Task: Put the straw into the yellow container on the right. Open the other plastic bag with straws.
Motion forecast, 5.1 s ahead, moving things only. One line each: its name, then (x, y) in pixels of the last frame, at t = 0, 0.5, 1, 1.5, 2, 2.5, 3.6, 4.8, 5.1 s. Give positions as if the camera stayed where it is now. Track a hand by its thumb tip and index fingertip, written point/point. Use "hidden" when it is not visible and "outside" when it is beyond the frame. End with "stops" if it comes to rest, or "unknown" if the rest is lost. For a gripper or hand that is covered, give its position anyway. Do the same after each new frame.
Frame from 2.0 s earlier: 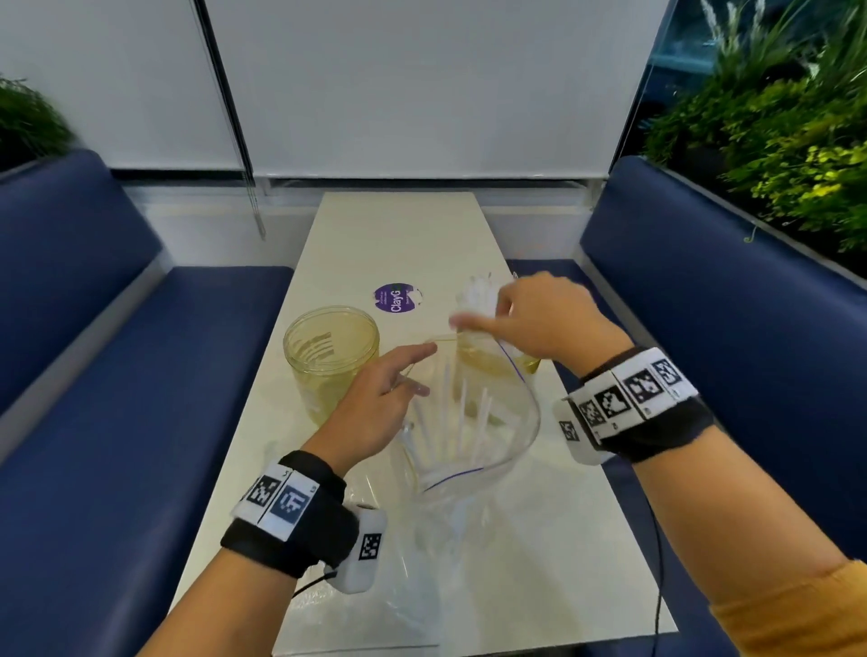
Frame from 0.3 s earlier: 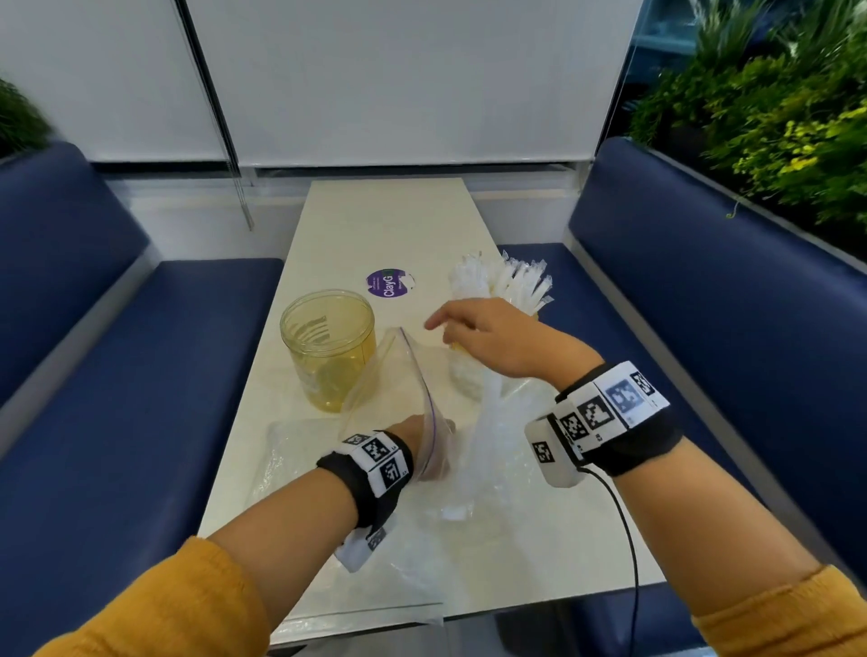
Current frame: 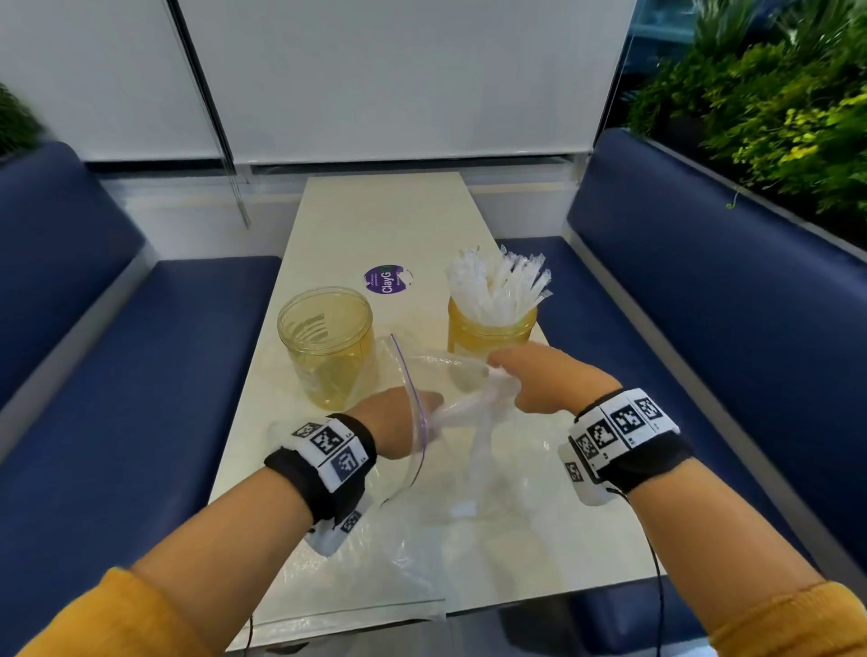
clear zip bag: (474, 447) (488, 457) (485, 465) (504, 475) stops
bunch of white wrapped straws: (467, 409) (336, 366) (405, 234) (447, 277) (446, 279) (450, 237) (510, 212) (485, 290) hidden
left hand: (436, 429)/(432, 426) (275, 382)/(277, 396) (391, 299)/(377, 288) (444, 318)/(432, 304) (440, 320)/(430, 307) (454, 287)/(441, 256) (458, 468)/(463, 434) (467, 451)/(466, 419) (449, 421)/(446, 401)
right hand: (523, 396)/(488, 369) (547, 392)/(513, 371) (511, 337)/(486, 322) (451, 167)/(428, 178) (469, 141)/(439, 116) (395, 232)/(457, 164) (488, 177)/(486, 194) (488, 238)/(487, 253) (489, 267)/(495, 262)

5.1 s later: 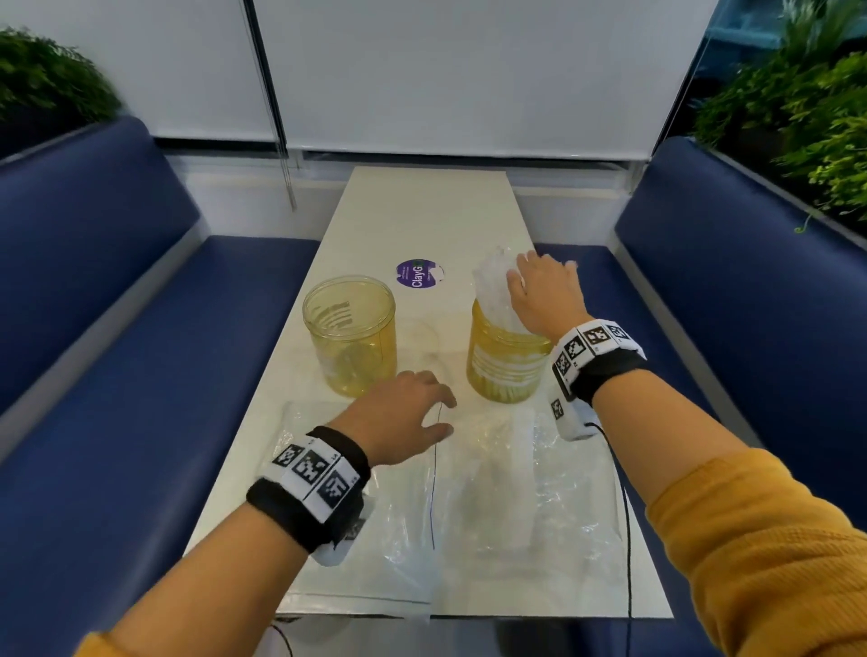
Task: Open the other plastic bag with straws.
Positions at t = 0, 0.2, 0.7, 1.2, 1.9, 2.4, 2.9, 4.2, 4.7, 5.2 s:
clear zip bag of transparent straws: (366, 522) (366, 522) (344, 498) (327, 480) (306, 442) (336, 488) (362, 507) (353, 501) (336, 495) (339, 480)
left hand: (455, 425)/(456, 404) (419, 456)/(405, 451) (347, 478)/(366, 454) (333, 455)/(338, 455) (328, 365)/(321, 384) (362, 399)/(367, 422) (369, 393)/(361, 426) (349, 387)/(355, 409) (323, 385)/(312, 403) (331, 364)/(305, 372)
right hand: (518, 272)/(525, 268) (474, 267)/(478, 270) (395, 644)/(386, 607) (363, 507)/(355, 509) (342, 360)/(356, 354) (380, 369)/(394, 414) (365, 368)/(373, 412) (364, 387)/(373, 419) (385, 379)/(398, 411) (432, 378)/(429, 395)

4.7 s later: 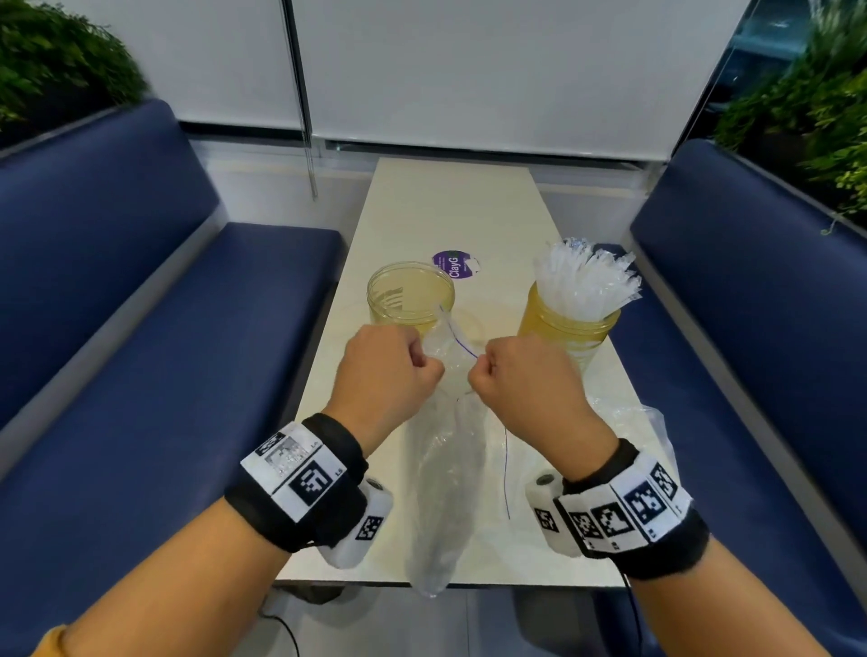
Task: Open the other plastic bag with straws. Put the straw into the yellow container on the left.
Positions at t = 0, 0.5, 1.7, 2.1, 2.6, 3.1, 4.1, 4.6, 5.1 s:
clear zip bag of transparent straws: (447, 461) (448, 447) (448, 447) (445, 448) (438, 449) (444, 454) (436, 434) (413, 422) (404, 423)
bunch of transparent straws: hidden hidden hidden hidden (408, 375) (396, 345) (390, 220) (394, 229) (394, 282)
left hand: (427, 359)/(417, 375) (437, 339)/(408, 346) (400, 387)/(412, 329) (393, 395)/(410, 349) (431, 407)/(393, 340) (443, 374)/(424, 356) (432, 392)/(402, 355) (383, 404)/(367, 352) (377, 407)/(358, 355)
right hand: (483, 355)/(504, 384) (528, 355)/(531, 370) (478, 322)/(483, 324) (389, 402)/(405, 359) (389, 381)/(402, 367) (361, 343)/(369, 304) (388, 144)/(413, 174) (385, 180)/(409, 205) (403, 280)/(429, 238)

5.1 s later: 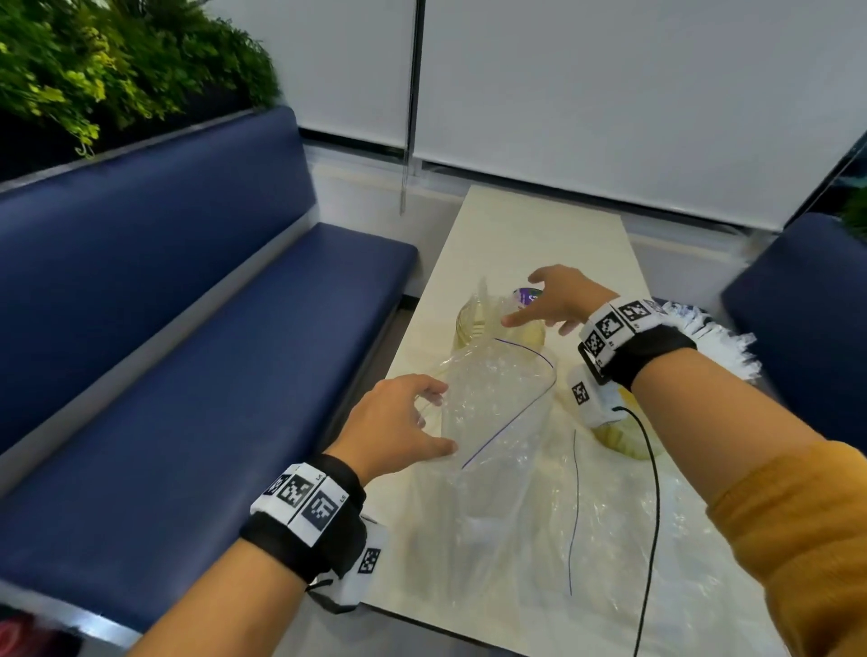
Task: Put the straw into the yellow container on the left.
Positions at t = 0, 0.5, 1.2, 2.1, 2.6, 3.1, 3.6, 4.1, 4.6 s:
clear zip bag of transparent straws: (485, 467) (477, 492) (481, 517) (477, 513) (475, 497) (462, 484) (469, 484) (463, 494) (464, 496)
bunch of transparent straws: hidden hidden hidden (452, 377) (539, 206) (507, 302) (497, 321) hidden hidden
left hand: (463, 445)/(449, 386) (471, 443)/(449, 368) (512, 447)/(475, 395) (498, 419)/(472, 386) (480, 438)/(450, 395) (461, 434)/(438, 392) (467, 428)/(446, 389) (467, 429)/(448, 373) (473, 437)/(462, 368)
right hand: (502, 319)/(531, 280) (447, 391)/(477, 350) (446, 372)/(457, 371) (423, 354)/(456, 371) (549, 121)/(579, 158) (500, 264)/(523, 282) (495, 270)/(503, 261) (482, 359)/(522, 357) (494, 387)/(523, 392)

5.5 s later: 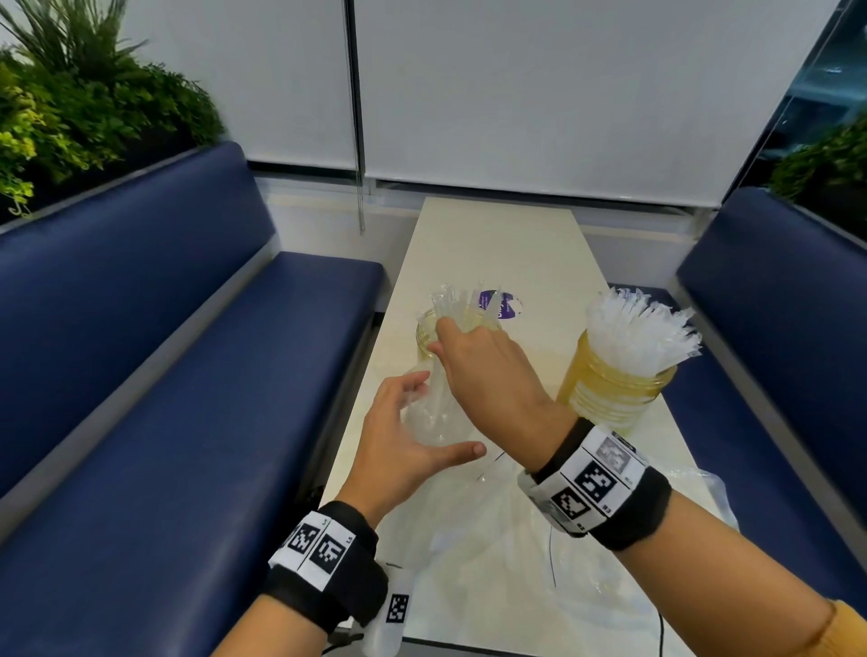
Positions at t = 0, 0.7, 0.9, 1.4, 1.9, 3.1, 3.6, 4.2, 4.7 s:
clear zip bag of transparent straws: (444, 508) (445, 504) (442, 504) (443, 501) (439, 480) (438, 493) (432, 507) (444, 506) (443, 504)
bunch of transparent straws: (436, 400) (417, 375) (416, 376) (432, 318) (483, 210) hidden hidden hidden hidden
left hand: (485, 445)/(432, 372) (439, 389)/(433, 394) (453, 411)/(434, 380) (459, 413)/(427, 393) (437, 417)/(423, 382) (403, 409)/(428, 372) (405, 404)/(430, 363) (432, 432)/(447, 376) (467, 397)/(445, 389)
right hand: (430, 340)/(440, 330) (385, 380)/(416, 387) (395, 367)/(415, 383) (417, 237)/(436, 268) (486, 131)/(494, 150) (447, 330)/(454, 340) (428, 446)/(413, 424) (453, 462)/(461, 438) (442, 393)/(443, 363)

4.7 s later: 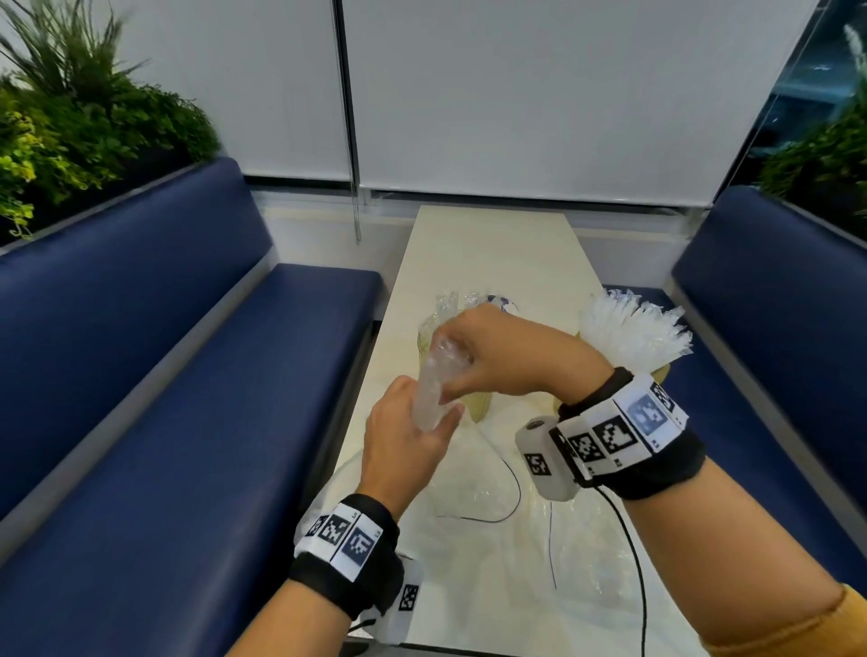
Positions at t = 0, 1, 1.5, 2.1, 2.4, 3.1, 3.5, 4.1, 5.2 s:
clear zip bag of transparent straws: (440, 508) (440, 499) (440, 497) (445, 486) (446, 487) (438, 484) (437, 483) (441, 504) (453, 504)
bunch of transparent straws: (435, 386) (507, 170) (474, 295) (474, 308) (471, 312) hidden hidden hidden hidden
bunch of transparent straws: hidden hidden hidden hidden hidden hidden hidden (433, 400) (454, 388)
left hand: (461, 402)/(439, 395) (455, 409)/(434, 387) (450, 401)/(434, 379) (454, 395)/(441, 378) (453, 398)/(442, 380) (444, 397)/(435, 380) (427, 395)/(431, 375) (432, 414)/(452, 367) (467, 393)/(446, 404)
right hand: (435, 398)/(435, 368) (491, 126)/(517, 174) (458, 278)/(483, 293) (460, 305)/(483, 317) (459, 304)/(487, 271) (426, 256)/(423, 239) (436, 306)/(445, 314) (441, 434)/(435, 411) (451, 405)/(443, 365)

